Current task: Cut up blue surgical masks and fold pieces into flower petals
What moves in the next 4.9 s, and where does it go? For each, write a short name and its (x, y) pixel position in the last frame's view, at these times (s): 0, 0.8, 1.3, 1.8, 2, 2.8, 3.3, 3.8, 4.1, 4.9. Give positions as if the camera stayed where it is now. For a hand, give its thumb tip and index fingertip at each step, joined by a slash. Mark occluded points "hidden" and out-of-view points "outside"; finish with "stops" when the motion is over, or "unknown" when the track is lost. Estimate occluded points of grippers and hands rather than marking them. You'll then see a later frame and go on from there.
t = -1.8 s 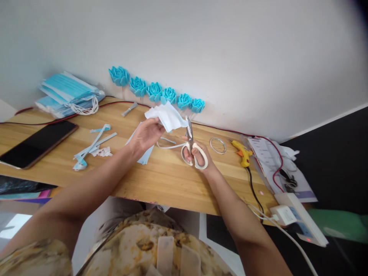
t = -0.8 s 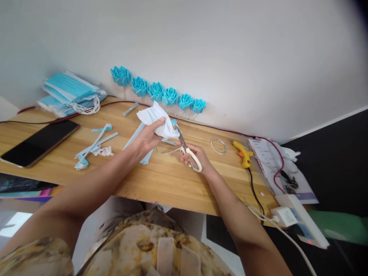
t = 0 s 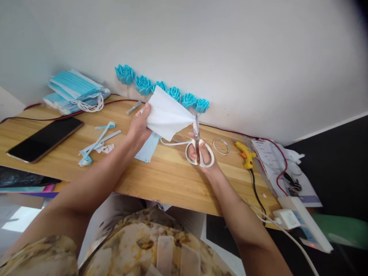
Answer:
white-handled scissors: (197, 139) (200, 138) (189, 146) (204, 136) (207, 135) (201, 137) (194, 144) (202, 138) (201, 138) (204, 136)
pale blue mask sheet: (168, 114) (173, 120) (168, 119) (176, 120) (177, 111) (175, 118) (170, 121) (172, 110) (171, 110) (178, 126)
thin mask edge strip: (175, 143) (183, 142) (176, 148) (181, 138) (183, 137) (180, 140) (175, 149) (179, 140) stops
left hand: (151, 100)/(152, 104) (150, 100)/(158, 103) (169, 120)/(171, 116) (165, 118)/(163, 106) (164, 115)/(164, 112) (152, 102)/(164, 106) (170, 121)/(172, 110) (162, 121)/(158, 109) (159, 116)/(159, 106) (153, 103)/(172, 111)
right hand: (201, 142)/(185, 135) (207, 138)/(188, 135) (180, 156)/(179, 143) (203, 139)/(192, 134) (212, 135)/(196, 132) (206, 139)/(189, 136) (195, 150)/(181, 144) (207, 139)/(191, 133) (206, 140)/(189, 133) (212, 135)/(195, 132)

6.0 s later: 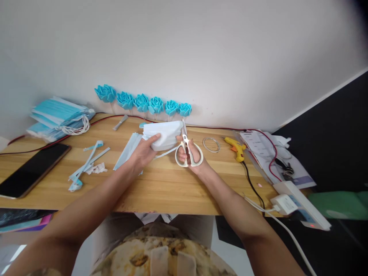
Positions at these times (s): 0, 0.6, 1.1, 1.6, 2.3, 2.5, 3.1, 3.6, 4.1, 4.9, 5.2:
white-handled scissors: (186, 141) (185, 142) (186, 141) (176, 148) (177, 147) (177, 147) (173, 152) (194, 136) (198, 137) (192, 139) (186, 143)
pale blue mask sheet: (163, 134) (156, 128) (161, 128) (148, 126) (147, 125) (150, 129) (136, 122) (168, 130) (173, 133) (165, 132) (155, 128)
thin mask edge strip: (166, 153) (167, 147) (168, 150) (160, 156) (161, 155) (161, 155) (157, 160) (156, 168) (156, 168) (162, 156) (161, 164)
left hand: (161, 133)/(161, 124) (141, 121)/(143, 120) (155, 124)/(161, 120) (138, 117)/(148, 119) (146, 126)/(152, 122) (150, 122)/(154, 119) (145, 122)/(142, 120) (177, 137)/(169, 133) (178, 134)/(173, 134) (178, 138)/(172, 132) (169, 134)/(163, 128)
right hand: (188, 137)/(177, 139) (188, 139)/(175, 141) (188, 132)/(178, 138) (176, 149)/(166, 147) (174, 149)/(167, 146) (176, 148)/(168, 146) (170, 155)/(163, 150) (179, 148)/(185, 132) (185, 142)/(190, 132) (181, 145)/(184, 134) (175, 151)/(178, 139)

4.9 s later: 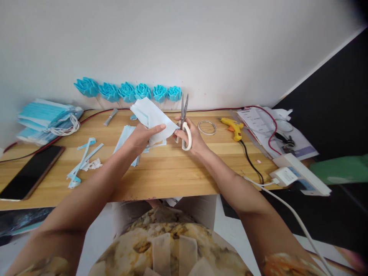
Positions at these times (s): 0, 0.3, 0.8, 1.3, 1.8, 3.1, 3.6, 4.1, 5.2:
white-handled scissors: (183, 123) (177, 128) (169, 134) (168, 136) stops
pale blue mask sheet: (154, 120) (143, 116) (123, 98) (128, 100) (135, 109) (134, 109) (133, 109) (134, 108) (138, 112)
thin mask edge strip: (157, 145) (156, 153) (136, 150) stops
left hand: (167, 123)/(162, 119) (158, 121)/(152, 116) (140, 104)/(129, 91) (146, 106)/(135, 93) (151, 116)/(145, 110) (150, 117)/(145, 109) (149, 115)/(145, 108) (148, 115)/(145, 107) (157, 125)/(153, 118)
right hand: (172, 131)/(175, 120) (167, 138)/(169, 126) (165, 137)/(160, 135) (166, 140)/(158, 138) (162, 143)/(157, 139) (161, 143)/(157, 140) (161, 142)/(158, 139) (160, 143)/(158, 138) (161, 144)/(160, 131)

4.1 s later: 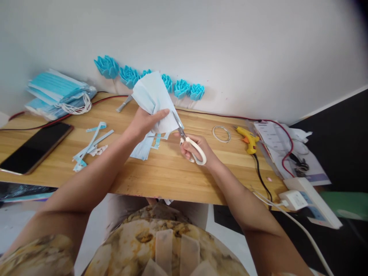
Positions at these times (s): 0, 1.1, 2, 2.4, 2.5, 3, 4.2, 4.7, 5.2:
pale blue mask sheet: (155, 100) (159, 105) (162, 107) (162, 108) (162, 108) (162, 109) (168, 115) stops
left hand: (171, 110)/(166, 101) (178, 123)/(172, 114) (178, 122)/(172, 119) (177, 121)/(171, 117) (177, 120)/(171, 115) (177, 120)/(172, 112) (181, 126)/(175, 117) stops
right hand: (178, 142)/(172, 136) (180, 144)/(175, 128) (179, 142)/(181, 121) stops

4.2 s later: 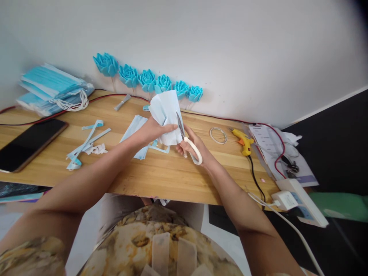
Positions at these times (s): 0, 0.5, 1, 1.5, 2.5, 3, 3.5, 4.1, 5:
pale blue mask sheet: (167, 115) (167, 114) (166, 115) (166, 115) (169, 121) (171, 122) (171, 123) (171, 122) (171, 132)

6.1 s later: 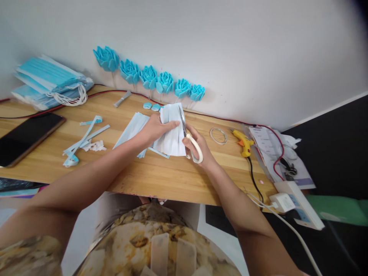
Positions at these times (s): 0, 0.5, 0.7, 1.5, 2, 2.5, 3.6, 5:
pale blue mask sheet: (171, 130) (169, 132) (169, 131) (171, 136) (172, 137) (172, 136) (169, 139) (169, 139)
left hand: (180, 123)/(175, 122) (178, 114)/(172, 118) (176, 115)/(170, 117) (181, 120)/(174, 123) stops

